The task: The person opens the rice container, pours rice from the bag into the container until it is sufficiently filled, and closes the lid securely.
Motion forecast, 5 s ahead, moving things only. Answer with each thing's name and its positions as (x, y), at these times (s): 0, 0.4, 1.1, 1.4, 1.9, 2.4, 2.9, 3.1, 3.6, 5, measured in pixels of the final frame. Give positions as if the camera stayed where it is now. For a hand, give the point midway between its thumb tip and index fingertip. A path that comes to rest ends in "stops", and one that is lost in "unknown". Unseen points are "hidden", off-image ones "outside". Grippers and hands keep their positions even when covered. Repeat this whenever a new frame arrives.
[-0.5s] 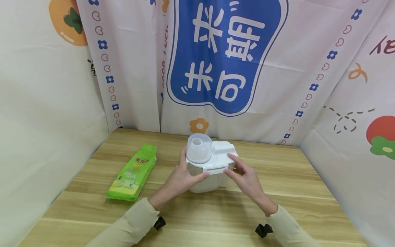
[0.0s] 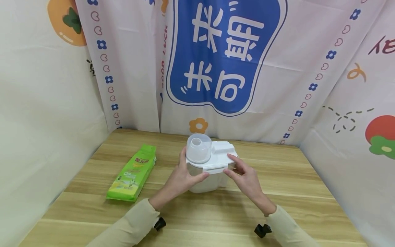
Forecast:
left hand: (193, 159) (194, 158) (193, 159) (193, 158) (194, 157) (195, 156) (194, 156) (194, 157) (193, 157) (186, 147)
right hand: (221, 163) (221, 163) (221, 163) (220, 162) (221, 162) (221, 162) (225, 160) (234, 155) (232, 147) (223, 161)

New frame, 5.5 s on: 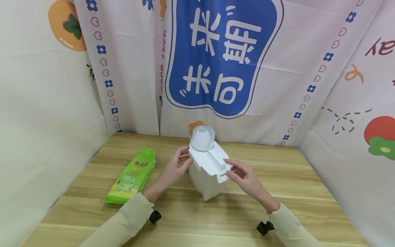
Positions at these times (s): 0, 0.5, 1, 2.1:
left hand: (187, 153) (196, 165) (204, 170) (207, 172)

